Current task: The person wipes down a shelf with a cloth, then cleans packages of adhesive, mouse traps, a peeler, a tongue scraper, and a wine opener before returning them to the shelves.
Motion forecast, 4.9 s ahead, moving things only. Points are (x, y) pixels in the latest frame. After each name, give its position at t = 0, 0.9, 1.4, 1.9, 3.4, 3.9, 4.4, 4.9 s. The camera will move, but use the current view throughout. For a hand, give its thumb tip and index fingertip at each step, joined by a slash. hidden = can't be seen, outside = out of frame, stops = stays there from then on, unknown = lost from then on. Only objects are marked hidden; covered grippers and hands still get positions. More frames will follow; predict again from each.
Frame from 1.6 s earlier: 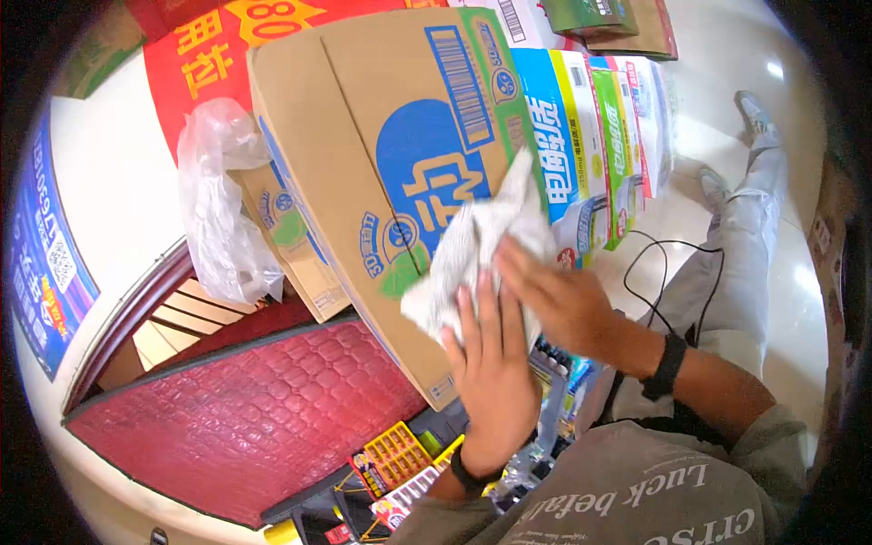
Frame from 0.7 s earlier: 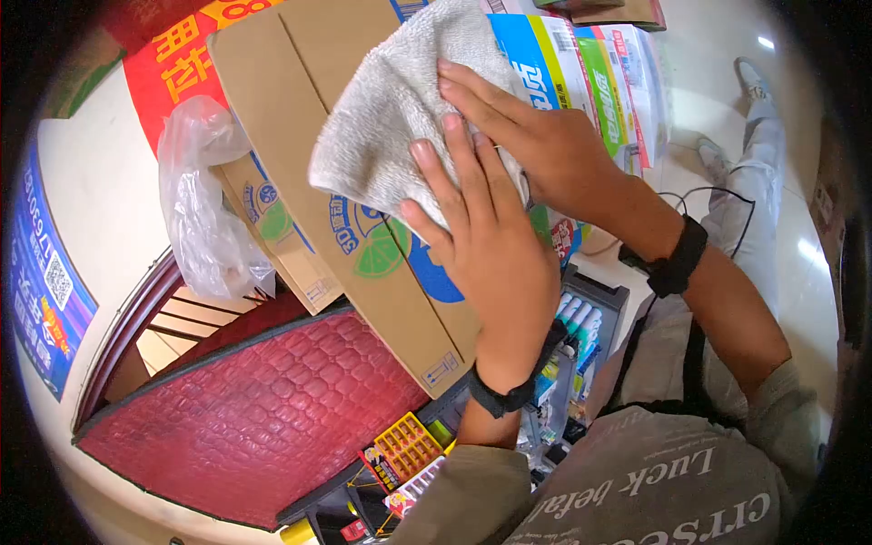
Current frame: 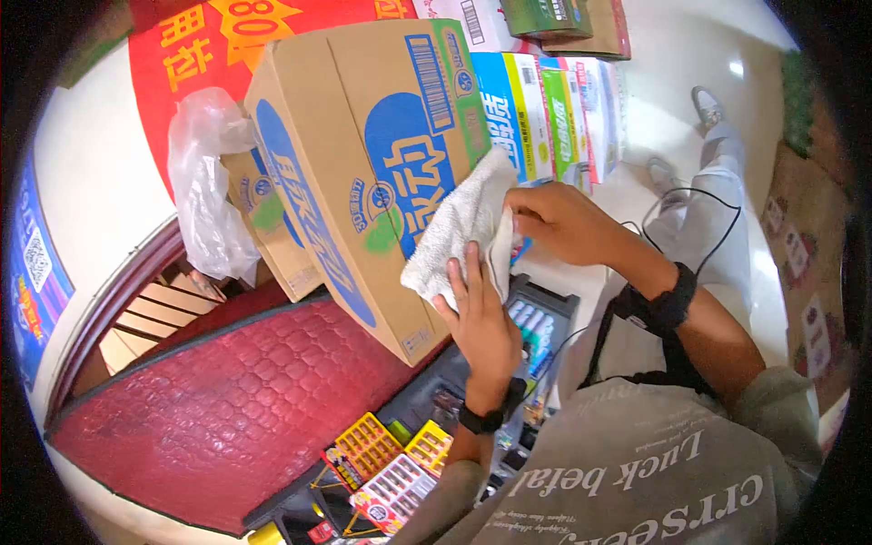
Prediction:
white cleaning cloth: (463, 229) (470, 230) (463, 252) (512, 369) (344, 265) (329, 234) (425, 285) (466, 383)
red quilted door curtain: (232, 406) (232, 406) (232, 406) (232, 406) (276, 360) (287, 332) (448, 267) (448, 267)
left hand: (495, 305)/(481, 258) (501, 293)/(489, 247) (495, 315)/(488, 283) (499, 368)/(496, 359) (314, 262)/(321, 267) (294, 216)/(293, 202) (414, 283)/(411, 279) (466, 375)/(455, 365)
right hand: (514, 225)/(522, 221) (504, 213)/(514, 214) (491, 218)/(502, 218) (451, 364)/(449, 375) (352, 364)/(353, 360) (348, 355)/(349, 348) (388, 379)/(384, 369) (465, 385)/(447, 365)

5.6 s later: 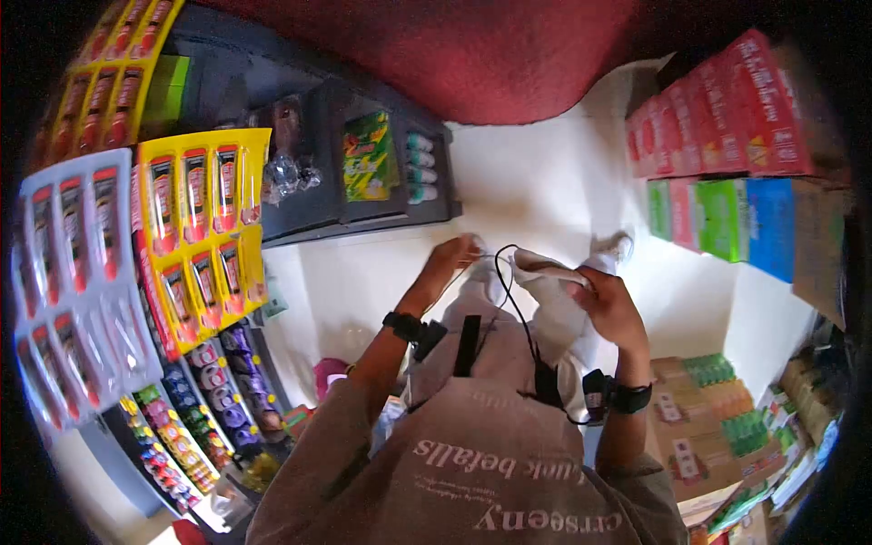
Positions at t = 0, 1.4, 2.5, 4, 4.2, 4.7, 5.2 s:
white cleaning cloth: (549, 283) (452, 295) (486, 263) (559, 445) (571, 455) (575, 468) (571, 465)
green mouse glue trap package: (367, 157) (367, 157) (458, 231) (491, 281) (484, 308) (501, 299) (509, 306)
left hand: (471, 248)/(478, 249) (387, 182)/(363, 172) (427, 288)/(430, 250) (348, 368)/(372, 338) (360, 384)/(379, 352) (320, 382)/(356, 330) (383, 403)/(394, 312)
right hand: (572, 288)/(572, 284) (463, 280)/(460, 296) (489, 237)/(478, 245) (593, 393)/(588, 354) (594, 399)/(587, 364) (614, 423)/(621, 379) (621, 430)/(626, 391)

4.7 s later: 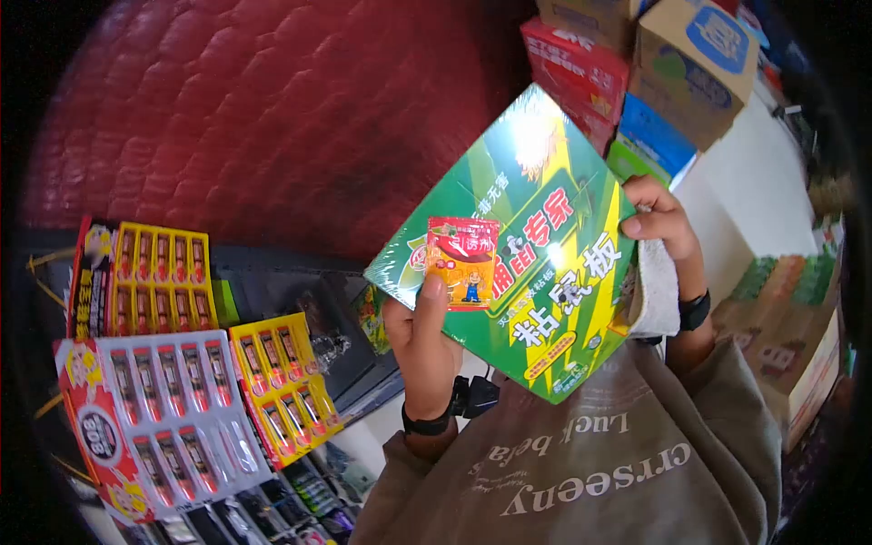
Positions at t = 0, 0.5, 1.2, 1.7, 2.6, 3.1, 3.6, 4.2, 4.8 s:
white cleaning cloth: (653, 290) (653, 300) (645, 314) (651, 327) (647, 326) (648, 337) (650, 349) (643, 344) (640, 347)
green mouse glue trap package: (515, 245) (529, 243) (543, 248) (556, 249) (547, 255) (559, 251) (574, 255) (557, 260) (570, 240)
left hand: (422, 282)/(431, 249) (470, 287)/(448, 240) (506, 278)/(498, 247) (512, 276)/(507, 244) (440, 274)/(468, 234) (508, 247)/(507, 222) (520, 246)/(515, 229) (516, 243)/(511, 226) (539, 292)/(543, 259)
right hand: (626, 226)/(603, 207) (646, 238)/(625, 221) (649, 261)/(631, 240) (657, 277)/(645, 254) (652, 267)/(633, 249) (651, 286)/(637, 255) (649, 302)/(631, 278) (636, 287)/(625, 259) (652, 275)/(625, 247)

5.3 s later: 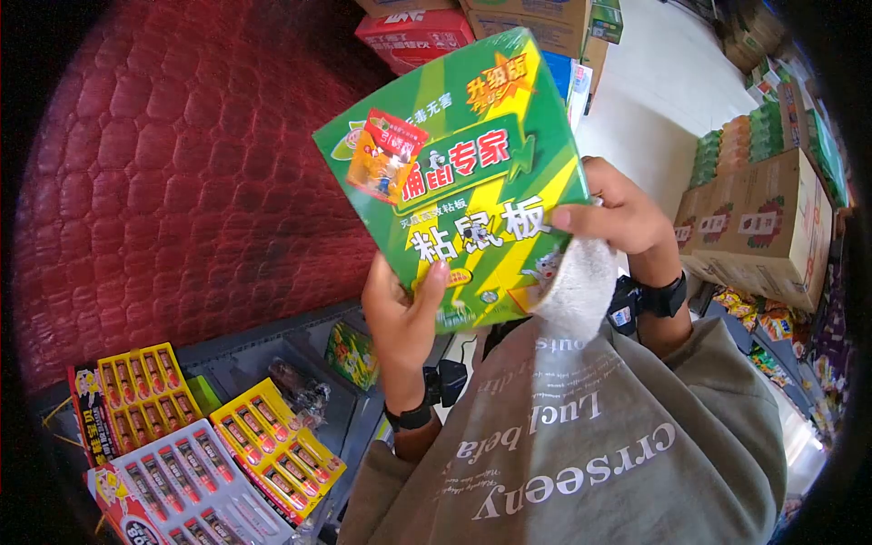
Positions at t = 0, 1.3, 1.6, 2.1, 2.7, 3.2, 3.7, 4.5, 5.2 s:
white cleaning cloth: (580, 286) (502, 303) (476, 342) (419, 379) (410, 352) (411, 346) (419, 339) (497, 343) (563, 330)
green mouse glue trap package: (456, 184) (386, 258) (399, 289) (402, 337) (358, 357) stops
left hand: (443, 267)/(415, 237) (350, 289)/(352, 273) (365, 286)/(376, 278) (403, 369)/(413, 366) (363, 388)/(362, 389) (362, 379)/(362, 382) (367, 385)/(362, 384) (497, 348)/(491, 343) (569, 323)/(565, 320)
right hand: (554, 220)/(535, 213) (487, 267)/(497, 251) (460, 325)/(438, 270) (419, 361)/(420, 360) (384, 369)/(389, 366) (384, 361)/(380, 339) (395, 367)/(394, 348) (494, 338)/(504, 336) (570, 333)/(563, 333)

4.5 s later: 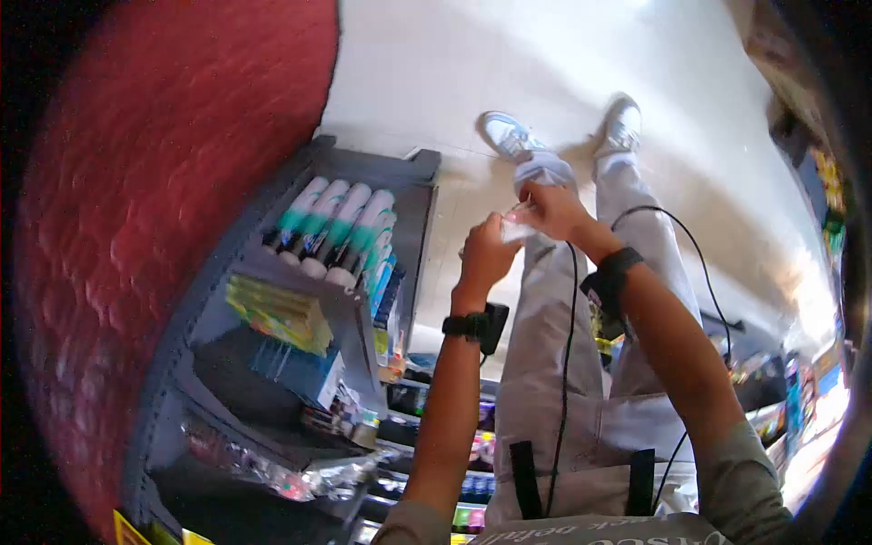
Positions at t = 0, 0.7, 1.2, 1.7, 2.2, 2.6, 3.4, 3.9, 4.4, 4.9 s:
white cleaning cloth: (518, 226) (657, 188) (711, 225) (739, 275) (776, 263) (760, 304) (737, 332) (731, 327) (716, 314) (715, 314)
left hand: (522, 240)/(505, 227) (673, 178)/(659, 164) (727, 221)/(720, 212) (753, 270)/(751, 264) (787, 259)/(786, 253) (770, 302)/(768, 299) (741, 333)/(739, 333) (723, 335)/(721, 332) (711, 324)/(704, 327) (710, 322)/(705, 325)
right hand: (511, 218)/(529, 200) (668, 194)/(651, 187) (697, 245)/(687, 239) (724, 292)/(716, 285) (775, 271)/(765, 265) (765, 305)/(759, 298) (730, 336)/(728, 330) (723, 341)/(721, 339) (708, 354)/(706, 355) (696, 372)/(696, 373)

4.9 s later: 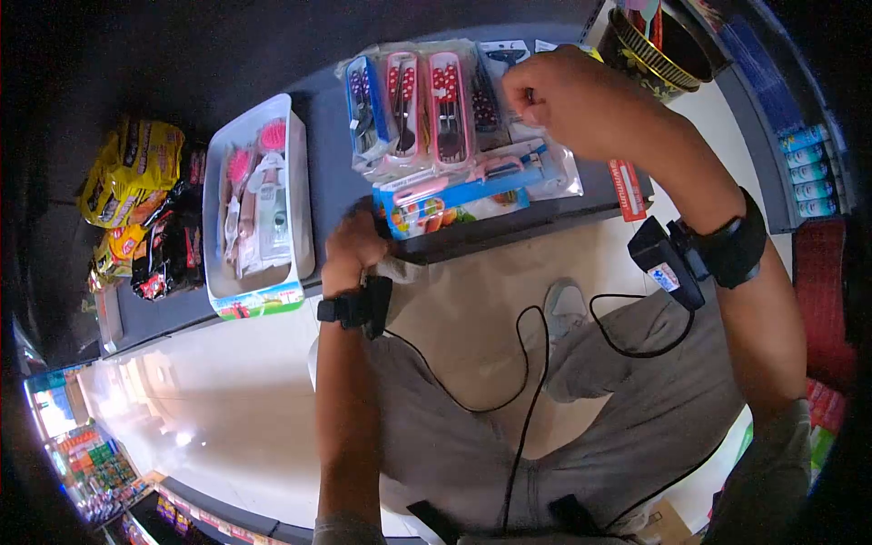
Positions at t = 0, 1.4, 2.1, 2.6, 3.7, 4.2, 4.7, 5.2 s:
white cleaning cloth: (395, 270) (401, 263) (398, 265) (356, 251) (316, 210) (324, 220) (322, 239) (346, 235)
pink peeler in blue package: (463, 180) (464, 186) (444, 195) (338, 93) (377, 66) (384, 68) (369, 73) (368, 67)
left hand: (388, 244)/(370, 221) (406, 209)/(391, 225) (369, 227)/(383, 210) (295, 208)/(297, 177) (254, 220)/(252, 172) (301, 211)/(283, 182) (289, 225)/(289, 190) (319, 215)/(317, 187)
right hand: (539, 115)/(539, 110) (524, 119)/(516, 123) (457, 130)/(464, 127) (436, 51)/(480, 57) (349, 120)/(360, 114) (328, 122)/(348, 128) (317, 123)/(338, 125) (319, 122)/(340, 127)

